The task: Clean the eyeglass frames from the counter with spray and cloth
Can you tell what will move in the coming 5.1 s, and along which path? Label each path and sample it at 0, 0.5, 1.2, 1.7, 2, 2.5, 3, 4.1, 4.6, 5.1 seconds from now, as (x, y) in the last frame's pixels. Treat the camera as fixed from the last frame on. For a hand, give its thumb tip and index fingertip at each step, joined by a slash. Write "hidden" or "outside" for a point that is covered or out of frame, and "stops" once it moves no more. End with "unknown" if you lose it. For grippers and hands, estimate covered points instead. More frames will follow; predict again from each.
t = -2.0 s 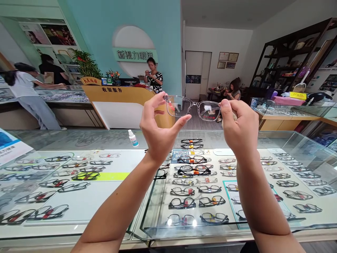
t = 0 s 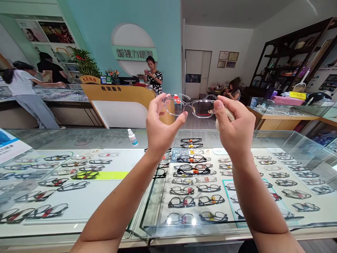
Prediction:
clear-framed eyeglasses: (189, 107) (188, 107) (187, 107) (187, 108) (187, 108) (186, 109) (178, 109) (180, 111) (183, 113) (187, 112)
beige cleaning cloth: (220, 120) (216, 122) (214, 122) (213, 123) (213, 122) (212, 124) (208, 127) (205, 125) (203, 133) (201, 128)
left hand: (187, 115)/(167, 95) (187, 115)/(163, 93) (187, 114)/(159, 96) (187, 115)/(162, 98) (188, 116)/(163, 99) (186, 112)/(163, 100) (180, 110)/(159, 97) (183, 114)/(179, 102) (188, 120)/(184, 108) (189, 117)/(179, 110)
right hand: (215, 102)/(213, 99) (215, 100)/(209, 101) (213, 101)/(208, 100) (214, 100)/(203, 104) (214, 100)/(203, 105) (210, 100)/(200, 108) (200, 108)/(197, 114) (190, 117)/(191, 122) (185, 123)/(189, 131) (186, 119)/(187, 123)

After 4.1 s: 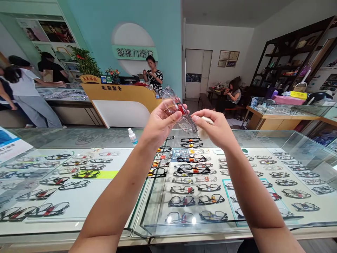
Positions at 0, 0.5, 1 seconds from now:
clear-framed eyeglasses: (180, 110) (183, 113) (187, 112)
beige cleaning cloth: (205, 125) (203, 133) (202, 128)
left hand: (183, 114)/(179, 101) (188, 119)/(184, 107) (189, 116)/(180, 110)
right hand: (190, 117)/(191, 122) (186, 123)/(189, 130) (186, 118)/(188, 123)

